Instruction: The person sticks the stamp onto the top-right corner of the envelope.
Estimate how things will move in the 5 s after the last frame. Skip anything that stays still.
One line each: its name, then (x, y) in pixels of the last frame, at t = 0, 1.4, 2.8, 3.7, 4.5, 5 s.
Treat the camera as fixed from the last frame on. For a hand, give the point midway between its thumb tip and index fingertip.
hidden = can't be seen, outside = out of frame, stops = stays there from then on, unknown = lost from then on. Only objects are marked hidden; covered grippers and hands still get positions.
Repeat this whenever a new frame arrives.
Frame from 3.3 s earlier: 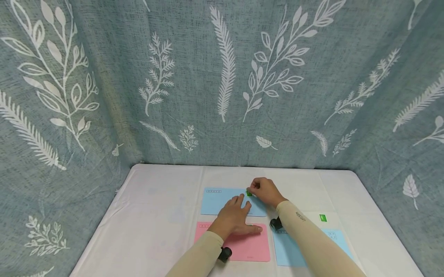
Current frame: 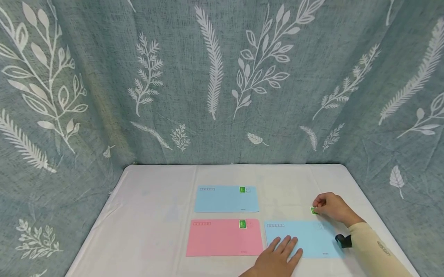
green postage stamp: (314, 210) (317, 209) (316, 224) stops
left hand: (291, 262) (290, 261) (291, 261) (310, 248) stops
right hand: (303, 206) (305, 203) (304, 215) (304, 217) (304, 219) (304, 221)

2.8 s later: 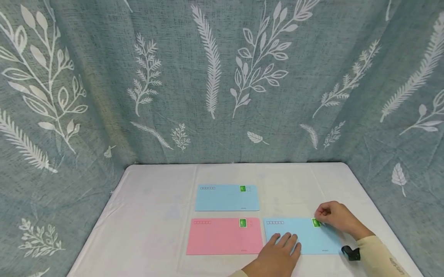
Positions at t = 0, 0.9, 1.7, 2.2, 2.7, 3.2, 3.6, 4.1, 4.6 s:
left hand: (291, 260) (310, 247) stops

